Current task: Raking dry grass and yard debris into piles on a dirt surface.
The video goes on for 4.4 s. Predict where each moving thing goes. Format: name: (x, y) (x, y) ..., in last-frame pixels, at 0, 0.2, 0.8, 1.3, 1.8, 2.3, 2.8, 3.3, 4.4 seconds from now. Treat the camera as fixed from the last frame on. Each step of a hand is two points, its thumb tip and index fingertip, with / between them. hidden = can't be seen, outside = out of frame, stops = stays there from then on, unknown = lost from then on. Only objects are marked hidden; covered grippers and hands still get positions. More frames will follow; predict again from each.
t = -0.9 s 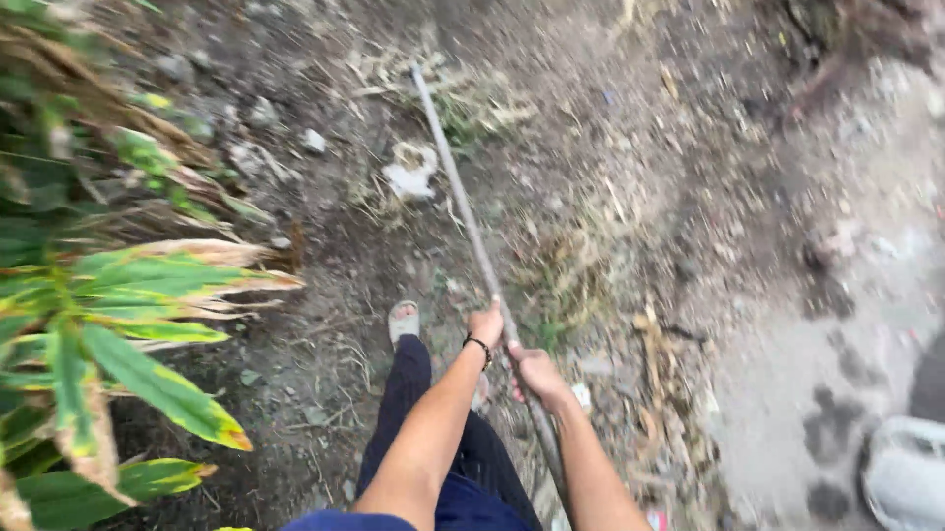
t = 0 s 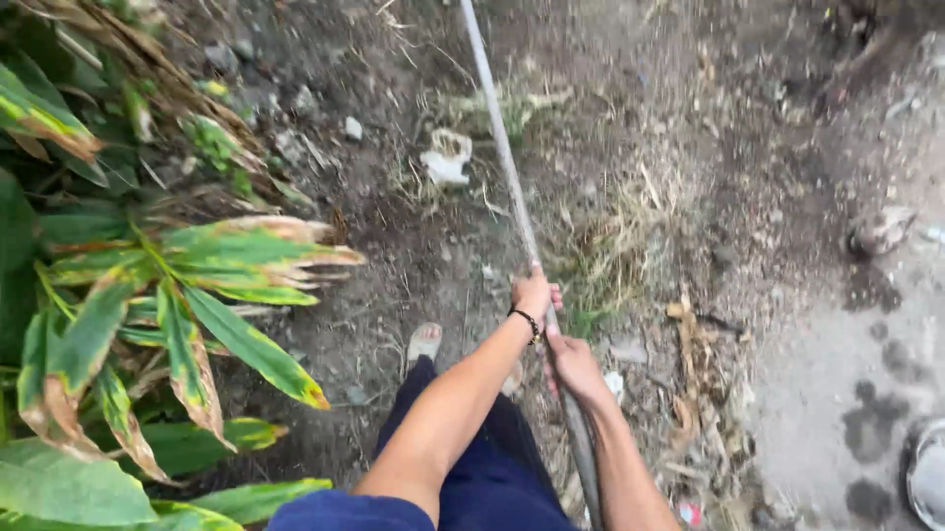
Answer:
long-handled rake: (520, 214) (486, 156) (478, 201) (517, 321) (542, 405) (593, 326) (583, 259) (609, 356) (565, 477)
clump of dry grass: (499, 111) (499, 111) (499, 111) (499, 111) (499, 111) (499, 111) (499, 111) (499, 111) (542, 233)
left hand: (538, 263)/(549, 276) (501, 212)/(506, 215) (507, 266)/(510, 270) (526, 344)/(526, 357) (568, 467)/(580, 507) (603, 375)/(606, 394) (571, 342)/(562, 324) (590, 403)/(582, 406) (553, 511)/(535, 520)
right hand: (548, 326)/(538, 351) (493, 250)/(488, 257) (487, 221)/(484, 239) (528, 378)/(517, 401) outside (608, 444)/(588, 462) (586, 332)/(583, 337) (604, 388)/(589, 406) outside

